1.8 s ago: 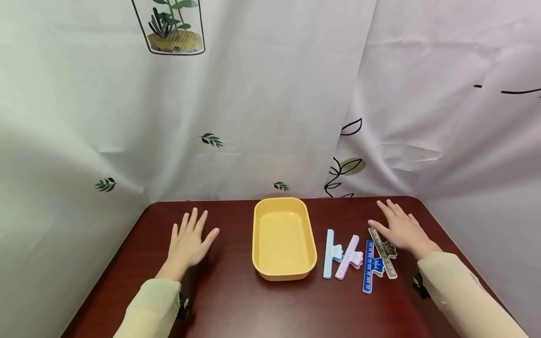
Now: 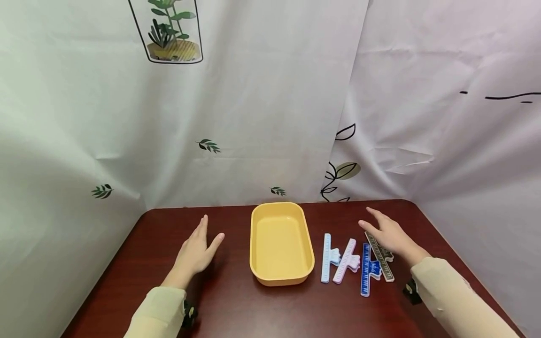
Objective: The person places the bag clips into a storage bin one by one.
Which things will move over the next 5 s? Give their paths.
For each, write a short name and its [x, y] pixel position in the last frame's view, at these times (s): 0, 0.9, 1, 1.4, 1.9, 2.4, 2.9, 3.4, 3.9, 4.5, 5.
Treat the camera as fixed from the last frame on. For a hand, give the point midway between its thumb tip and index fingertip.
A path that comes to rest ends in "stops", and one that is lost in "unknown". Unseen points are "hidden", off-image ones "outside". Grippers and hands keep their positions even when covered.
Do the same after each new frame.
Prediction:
left hand: [208, 226] [213, 226] [213, 227] [216, 226] [219, 226] [222, 225] [227, 228] [231, 230] [237, 233] [243, 237] [246, 240]
right hand: [364, 217] [359, 218] [358, 219] [355, 220] [351, 226] [347, 230] [343, 238] [340, 244] [338, 249] [337, 254] [336, 260]

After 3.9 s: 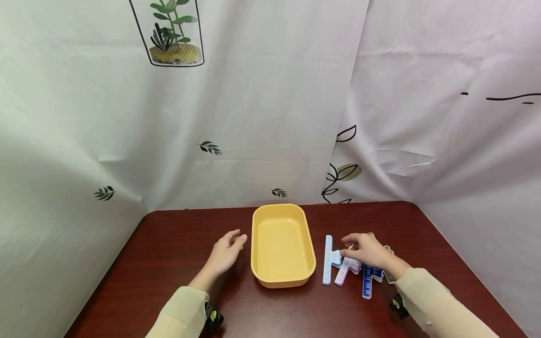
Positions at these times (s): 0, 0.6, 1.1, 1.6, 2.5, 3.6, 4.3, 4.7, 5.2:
light blue bag clip: [330, 259] [330, 259] [330, 259] [329, 260] [333, 261] [330, 256] [327, 249] [324, 246] [320, 245]
left hand: [238, 234] [244, 239] [247, 242] [248, 246] [249, 247] stops
right hand: [340, 250] [338, 255] [337, 261] [337, 262] [337, 257] [333, 252] [332, 244] [329, 242] [325, 240]

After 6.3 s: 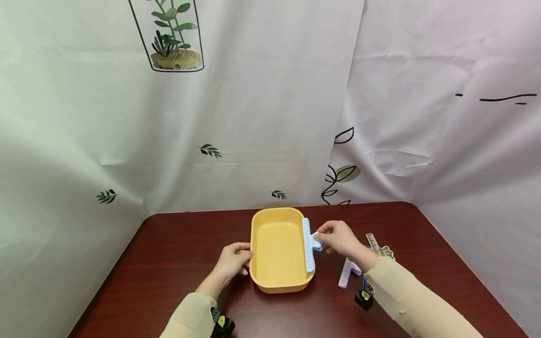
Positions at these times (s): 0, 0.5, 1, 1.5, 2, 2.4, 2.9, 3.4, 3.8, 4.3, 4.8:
light blue bag clip: [310, 244] [304, 244] [299, 246] [296, 247] [291, 249] [288, 250] [285, 253] [281, 254] [278, 254] [275, 256] [272, 258]
right hand: [314, 239] [308, 239] [303, 239] [297, 240] [293, 241] [288, 243] [285, 245] [281, 246] [278, 248] [275, 249] [271, 251]

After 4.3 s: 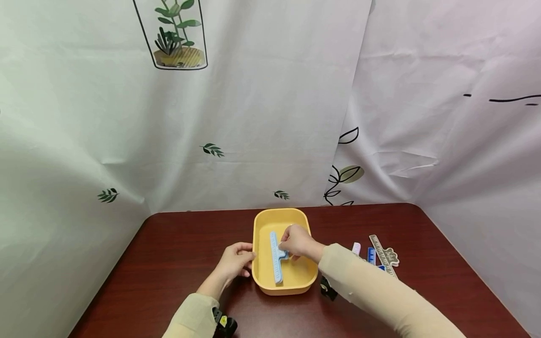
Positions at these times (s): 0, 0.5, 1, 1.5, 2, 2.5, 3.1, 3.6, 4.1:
light blue bag clip: [278, 257] [274, 259] [272, 260] stops
right hand: [277, 250] [273, 252] [272, 255] [271, 260] [271, 261] [272, 261] [272, 264] [272, 258] [274, 258]

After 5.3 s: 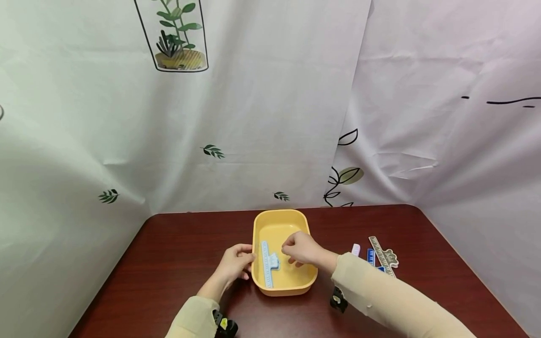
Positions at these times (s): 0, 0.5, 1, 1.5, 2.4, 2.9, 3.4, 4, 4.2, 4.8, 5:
right hand: [278, 254] [280, 252] [283, 251] [287, 251] [294, 249] [300, 247] [305, 246] [310, 248] [313, 248] [319, 250] [320, 251]

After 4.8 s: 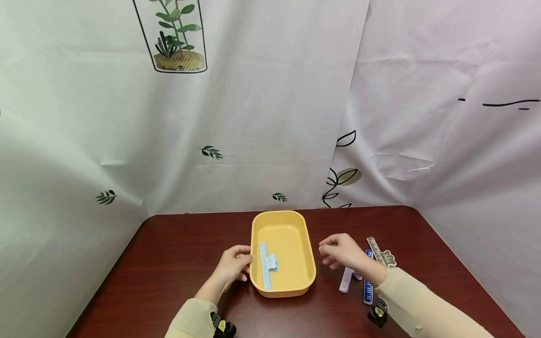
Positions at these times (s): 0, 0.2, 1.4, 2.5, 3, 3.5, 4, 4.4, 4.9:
right hand: [318, 251] [319, 252] [333, 256] [346, 260] [351, 263] [356, 262] [359, 262] [361, 267] [360, 272]

